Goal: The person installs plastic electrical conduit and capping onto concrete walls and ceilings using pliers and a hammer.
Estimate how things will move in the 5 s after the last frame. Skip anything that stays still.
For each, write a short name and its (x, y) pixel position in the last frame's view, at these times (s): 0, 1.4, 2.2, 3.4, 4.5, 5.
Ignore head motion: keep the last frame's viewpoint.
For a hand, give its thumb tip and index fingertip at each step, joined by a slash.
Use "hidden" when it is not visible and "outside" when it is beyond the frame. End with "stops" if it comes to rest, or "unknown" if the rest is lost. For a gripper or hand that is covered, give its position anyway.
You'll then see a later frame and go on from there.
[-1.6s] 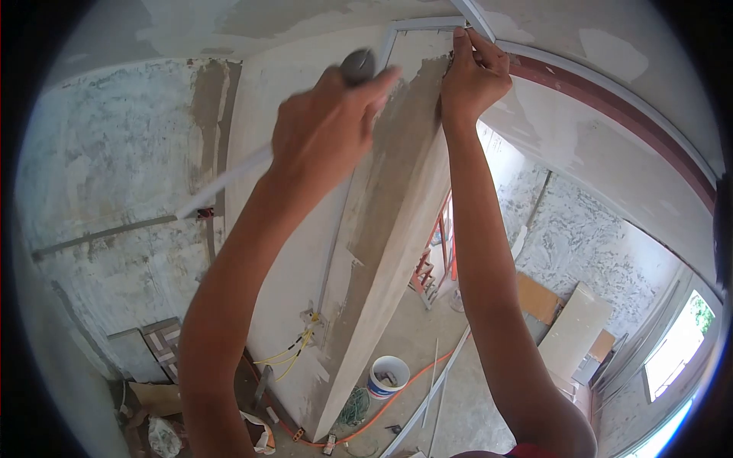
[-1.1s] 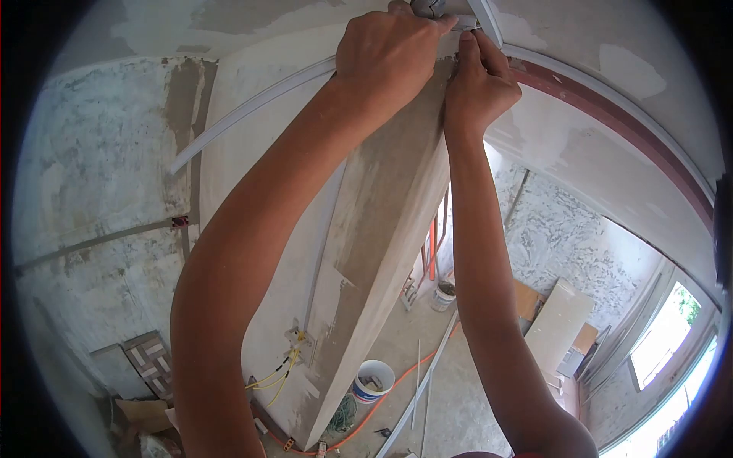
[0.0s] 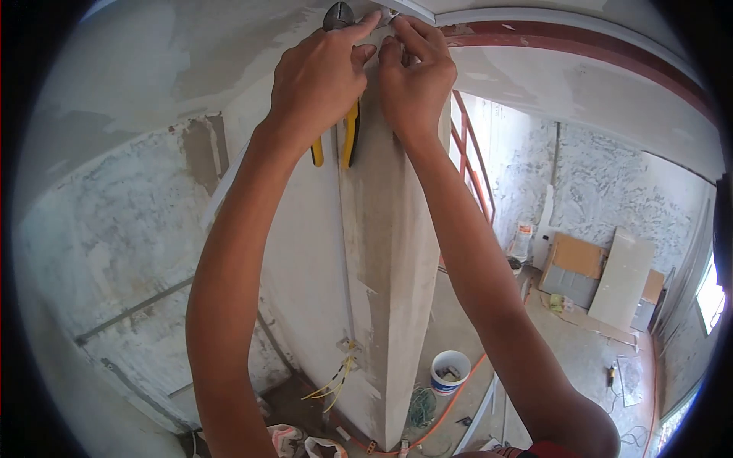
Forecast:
yellow and black cutting pliers: (338, 86) (262, 368) outside outside outside outside
long white plastic capping strip: (246, 155) hidden hidden outside outside outside
left hand: (363, 51)/(371, 22) (245, 378)/(242, 360) outside outside outside outside
right hand: (389, 43)/(395, 20) (428, 340)/(427, 302) outside outside outside outside

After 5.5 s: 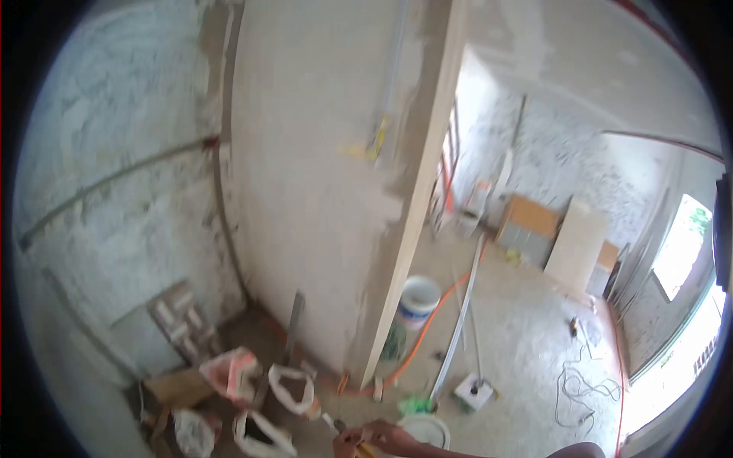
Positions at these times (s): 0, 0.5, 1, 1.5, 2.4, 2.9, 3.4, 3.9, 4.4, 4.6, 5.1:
yellow and black cutting pliers: (355, 442) (350, 432) (357, 399) (423, 78) outside outside outside stops
long white plastic capping strip: (333, 425) (322, 402) (327, 372) (397, 32) outside stops
left hand: (359, 429)/(361, 429) (355, 416)/(355, 410) (366, 383)/(363, 370) (428, 59)/(415, 39) outside outside outside stops
right hand: (370, 442)/(366, 430) (364, 426)/(349, 418) (432, 350)/(430, 342) (538, 74)/(531, 76) outside outside outside stops

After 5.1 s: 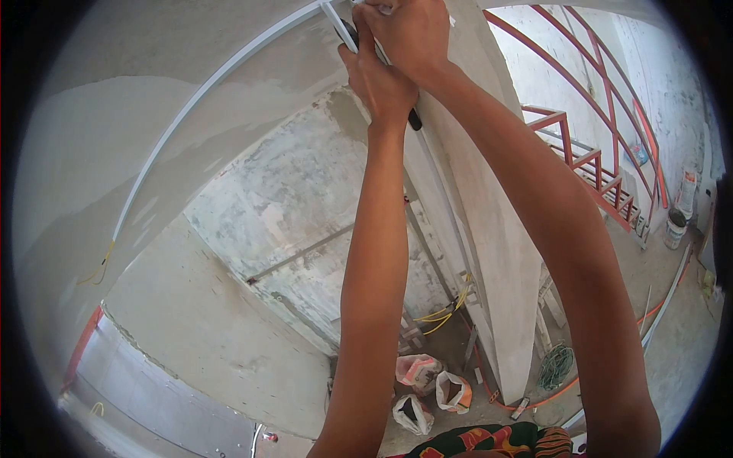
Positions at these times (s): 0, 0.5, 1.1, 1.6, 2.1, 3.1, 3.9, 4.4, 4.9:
small white plastic capping piece: (361, 3) (361, 0) outside (383, 4) outside outside stops
left hand: (418, 45)/(357, 11) (416, 44)/(356, 12) (412, 41)/(363, 17) (404, 39)/(355, 16) (417, 43)/(358, 17) (412, 41)/(358, 13) (408, 38)/(359, 13) stops
right hand: (367, 9)/(373, 6) (369, 10)/(374, 5) (378, 8)/(383, 1) (390, 6)/(395, 4) (381, 2)/outside (370, 3)/outside (369, 1)/outside (371, 5)/outside (375, 2)/outside

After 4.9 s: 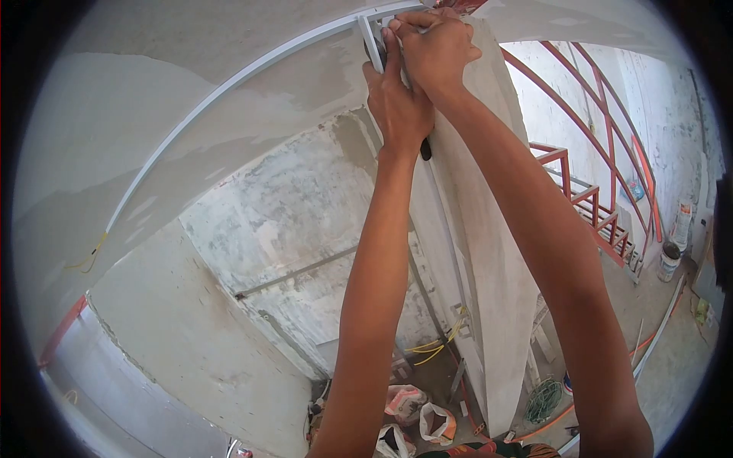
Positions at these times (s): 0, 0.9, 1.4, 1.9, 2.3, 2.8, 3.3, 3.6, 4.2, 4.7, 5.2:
left hand: (426, 63)/(387, 32) (424, 65)/(384, 34) (426, 63)/(388, 33) (422, 60)/(385, 38) (424, 61)/(387, 34) (415, 63)/(388, 34) (413, 63)/(388, 34) (414, 63)/(388, 34) (409, 61)/(373, 37) stops
right hand: (399, 26)/(410, 18) (402, 28)/(401, 26) (404, 29)/(402, 27) (407, 28)/(405, 24) (404, 27)/(406, 27) (405, 23)/(420, 25) (402, 24)/(410, 21) (400, 25)/(404, 23) (404, 27)/(404, 28) (403, 25)/(404, 27) (401, 32)/(402, 33)

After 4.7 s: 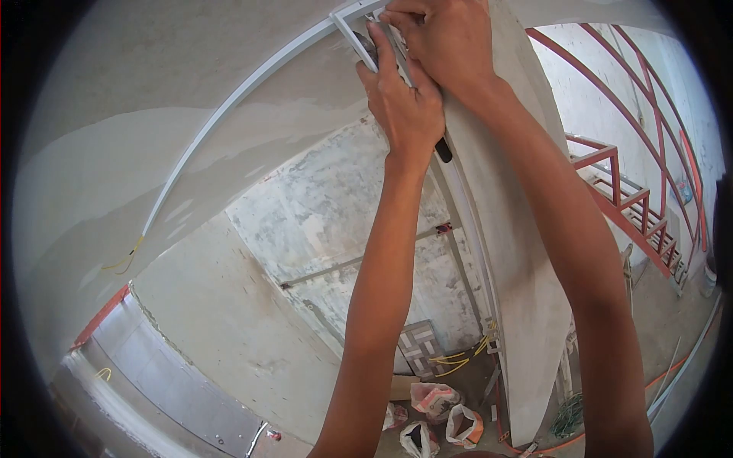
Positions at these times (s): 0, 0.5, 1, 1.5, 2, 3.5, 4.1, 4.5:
yellow and black cutting pliers: (402, 94) (404, 94) (406, 93) (404, 95) (402, 96) (414, 413) (402, 418) hidden
long white plastic capping strip: (356, 44) (357, 43) (358, 43) (357, 42) (357, 43) (405, 404) (396, 408) hidden
left hand: (415, 52)/(369, 31) (412, 53)/(371, 29) (412, 55)/(373, 26) (413, 51)/(372, 28) (413, 54)/(372, 28) (423, 416)/(414, 400) (412, 422)/(407, 407) (421, 437)/(417, 423)
right hand: (394, 15)/(398, 17) (395, 23)/(398, 24) (408, 32)/(398, 22) (394, 26)/(397, 13) (390, 25)/(398, 19) (372, 31)/(393, 12) (371, 31)/(396, 15) (386, 27)/(398, 13)

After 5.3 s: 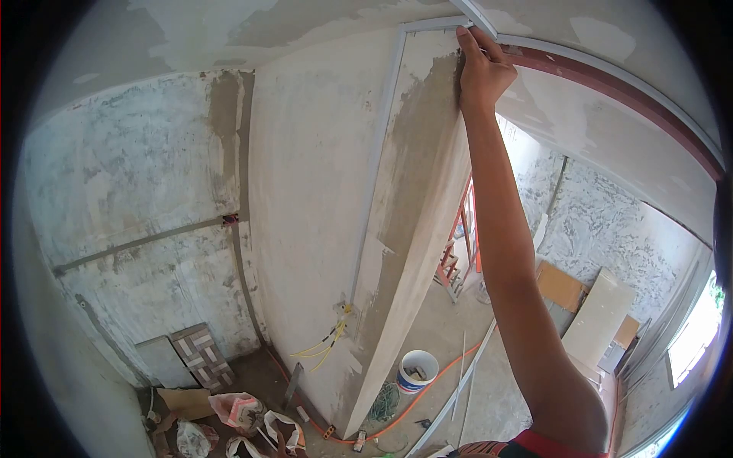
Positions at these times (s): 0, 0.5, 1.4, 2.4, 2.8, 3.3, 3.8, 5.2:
yellow and black cutting pliers: hidden hidden (280, 440) (279, 452) (271, 455) outside outside outside
long white plastic capping strip: hidden hidden (266, 441) (265, 451) (258, 452) (258, 456) outside outside
left hand: (299, 449)/(279, 437) (300, 449)/(279, 431) (299, 449)/(277, 435) (290, 455)/(277, 437) outside/(270, 444) outside/(266, 446) outside/(269, 451) outside/(268, 457)
right hand: (460, 30)/(469, 30) (459, 31)/(467, 32) (463, 30)/(470, 30) (467, 31)/(472, 29) (469, 32)/(473, 31) (472, 34)/(475, 32) stops

